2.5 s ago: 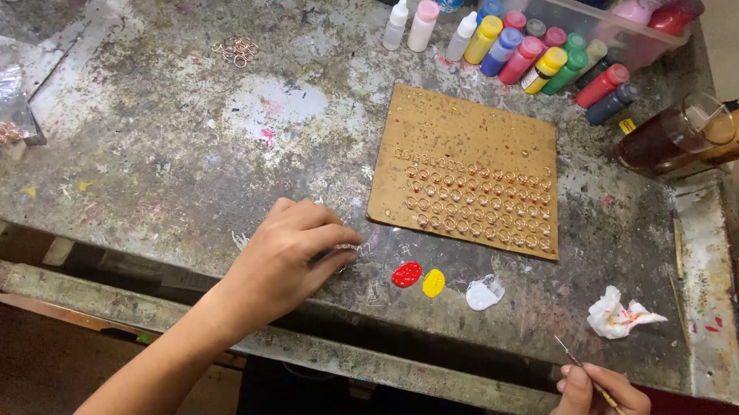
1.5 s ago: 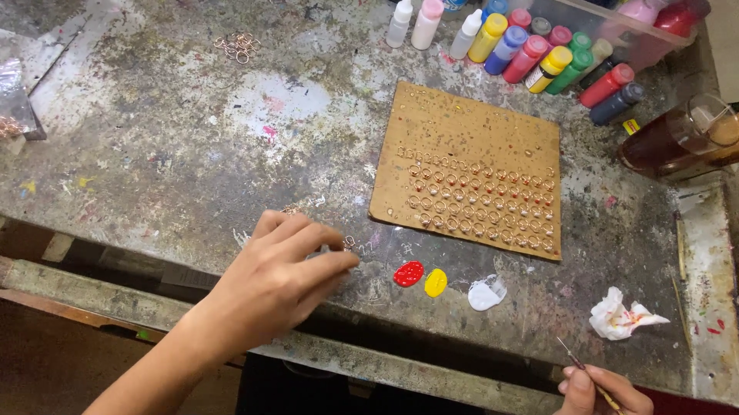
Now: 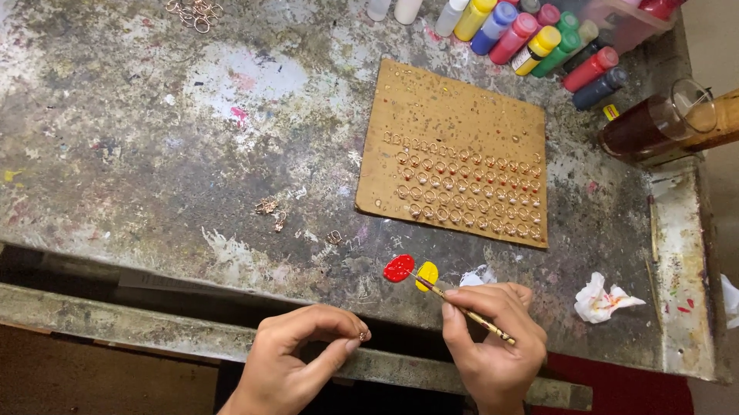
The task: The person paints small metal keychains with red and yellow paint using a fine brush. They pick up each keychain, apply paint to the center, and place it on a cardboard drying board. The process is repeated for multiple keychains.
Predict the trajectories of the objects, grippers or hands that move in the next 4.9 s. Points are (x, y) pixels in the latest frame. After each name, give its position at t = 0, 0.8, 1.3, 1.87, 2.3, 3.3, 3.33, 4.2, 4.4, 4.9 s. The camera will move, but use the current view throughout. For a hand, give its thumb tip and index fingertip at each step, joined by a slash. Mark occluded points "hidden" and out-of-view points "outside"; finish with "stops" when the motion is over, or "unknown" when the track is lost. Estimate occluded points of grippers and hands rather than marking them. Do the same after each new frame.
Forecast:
fine paintbrush with yellow patterned handle: (464, 309) (441, 380) (425, 378) (422, 376) (421, 376) (419, 376) (419, 376) (420, 377) (422, 377) (473, 324)
small copper metal keychain: (365, 335) (359, 344) (357, 347) (356, 347) (355, 348) (354, 349) (353, 349) (354, 349) (355, 349) (359, 340)
left hand: (356, 339)/(358, 339) (354, 341)/(346, 346) (347, 347)/(344, 346) (346, 346)/(343, 347) (344, 347)/(342, 346) (339, 348)/(340, 349) (339, 348)/(340, 349) (340, 347)/(339, 349) (339, 348)/(338, 350) (358, 345)/(349, 350)
right hand: (449, 299)/(448, 300) (433, 374)/(410, 358) (390, 365)/(405, 367) (386, 365)/(399, 364) (386, 364)/(396, 362) (384, 366)/(397, 365) (384, 366)/(397, 366) (386, 367)/(398, 366) (389, 365)/(400, 364) (455, 308)/(461, 310)

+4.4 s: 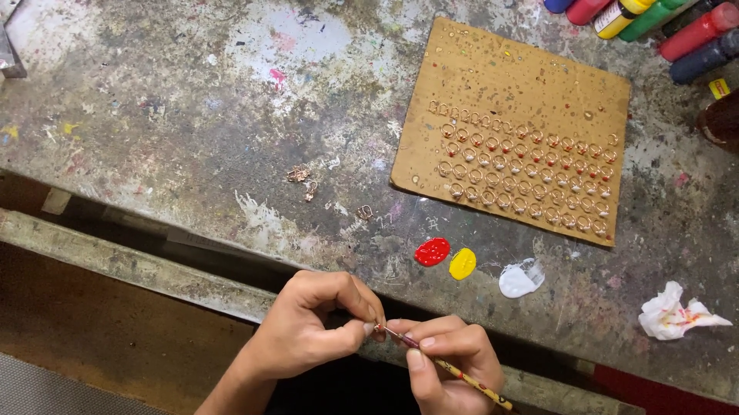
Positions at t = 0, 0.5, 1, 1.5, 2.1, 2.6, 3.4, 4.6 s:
fine paintbrush with yellow patterned handle: (448, 368) (513, 320) (496, 308) (475, 369) (454, 365) (452, 364) (453, 362) (545, 372)
small copper metal keychain: (379, 329) (384, 319) (382, 315) stops
left hand: (362, 325)/(361, 327) (382, 325)/(372, 328) (380, 322)/(372, 326) (385, 321)/(375, 326) stops
right hand: (414, 350)/(425, 351) (494, 300)/(500, 303) (480, 293)/(480, 296) (480, 381)/(481, 350) (418, 342)/(432, 346) (417, 340)/(433, 347) (420, 341)/(433, 343) (522, 357)/(550, 361)

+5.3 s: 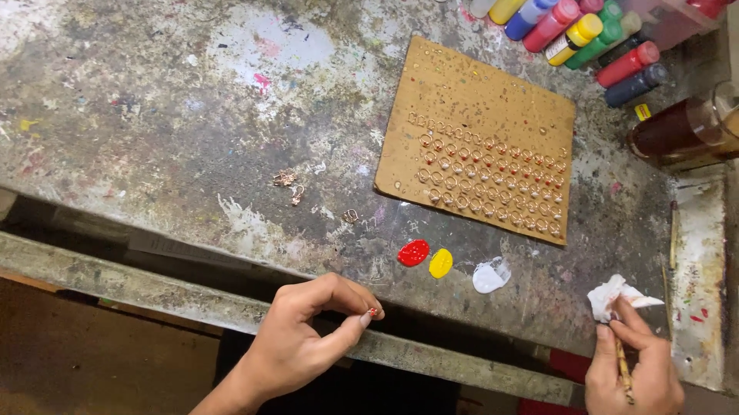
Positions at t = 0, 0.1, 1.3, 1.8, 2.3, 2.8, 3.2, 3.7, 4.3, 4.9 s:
fine paintbrush with yellow patterned handle: (621, 361) (654, 371) (574, 368) (498, 312) (511, 317) (429, 355) stops
right hand: (609, 319)/(616, 326) (625, 327)/(640, 334) (561, 358)/(552, 337) (483, 301)/(484, 303) (499, 307)/(503, 306) (399, 343)/(410, 343) stops

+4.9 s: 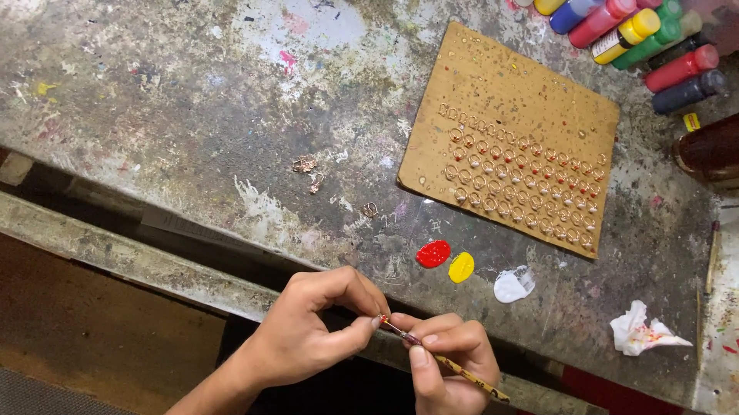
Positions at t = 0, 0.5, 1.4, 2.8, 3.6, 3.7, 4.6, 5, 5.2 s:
fine paintbrush with yellow patterned handle: (447, 363) (447, 364) (526, 328) (450, 362) (465, 373) (477, 381) (554, 408) (560, 411) (560, 411)
small copper metal keychain: (383, 318) (383, 319) (381, 323) (383, 320) (385, 318) (385, 318) (601, 152) hidden hidden
left hand: (380, 318)/(370, 324) (377, 318)/(370, 324) (376, 322)/(371, 326) (376, 318)/(374, 323) (377, 317)/(376, 323) (375, 316)/(378, 321) (602, 136)/(601, 153) (597, 141)/(593, 149) (591, 138)/(588, 147)
right hand: (418, 347)/(426, 350) (416, 349)/(427, 351) (500, 306)/(501, 309) (412, 342)/(425, 346) (434, 357)/(445, 353) (454, 364)/(463, 365) (511, 379)/(527, 389) stops

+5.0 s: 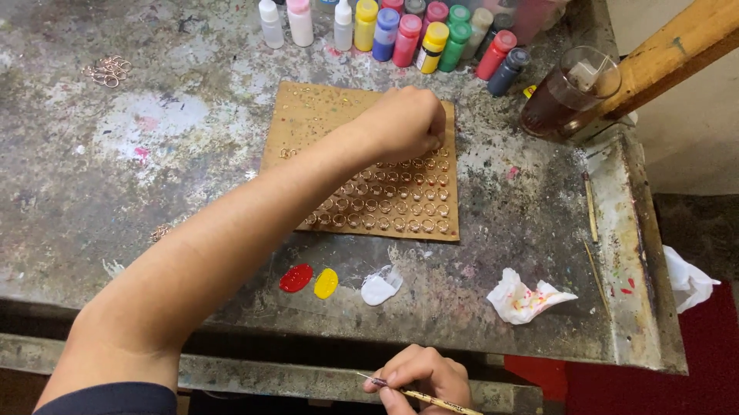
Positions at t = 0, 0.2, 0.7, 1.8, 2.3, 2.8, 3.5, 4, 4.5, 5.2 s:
fine paintbrush with yellow patterned handle: (420, 397) (421, 397) (424, 389) (447, 377) (540, 364) (550, 375) (276, 406) (282, 411) (281, 403) outside
small copper metal keychain: hidden hidden hidden hidden (190, 309) (215, 344) (236, 377) (242, 380) (247, 382) (241, 383)
crumpled paint-stained white tissue: (525, 297) (525, 297) (525, 297) (525, 297) (521, 294) (532, 300) (505, 297) stops
left hand: (434, 138)/(435, 146) (430, 137)/(431, 145) (430, 125)/(431, 136) (156, 274)/(159, 267) (172, 318)/(179, 316) (201, 348)/(210, 350) (219, 377)/(233, 375) (225, 385)/(239, 380) (234, 384)/(247, 384) (220, 385)/(233, 386)
right hand: (375, 379)/(389, 383) (373, 379)/(389, 383) (384, 370)/(394, 375) (426, 354)/(435, 357) (524, 322)/(537, 329) (522, 344)/(539, 328) (237, 372)/(239, 365) (233, 382)/(249, 376) (234, 382)/(249, 382) (248, 382)/(246, 374)

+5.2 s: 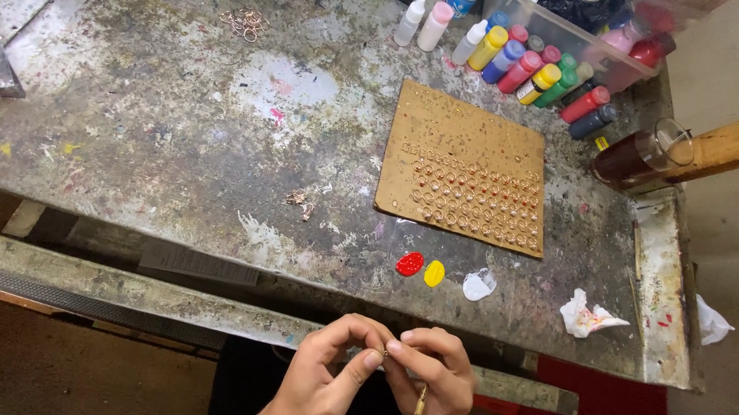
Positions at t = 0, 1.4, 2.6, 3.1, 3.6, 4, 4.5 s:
fine paintbrush with yellow patterned handle: (421, 399) (461, 406) (468, 303) (467, 303) (479, 367) (441, 366) (434, 366)
small copper metal keychain: (385, 353) (408, 363) (363, 320) (367, 320) (382, 324) stops
left hand: (379, 351)/(380, 354) (407, 360)/(406, 356) (355, 320)/(363, 321) (360, 319)/(366, 320) (377, 324)/(376, 323) (375, 326)/(367, 328) (374, 328)/(366, 327)
right hand: (384, 353)/(392, 346) (411, 371)/(437, 383) (464, 300)/(464, 301) (461, 300)/(462, 300) (493, 370)/(497, 372) (410, 352)/(422, 351) (401, 354)/(412, 352)

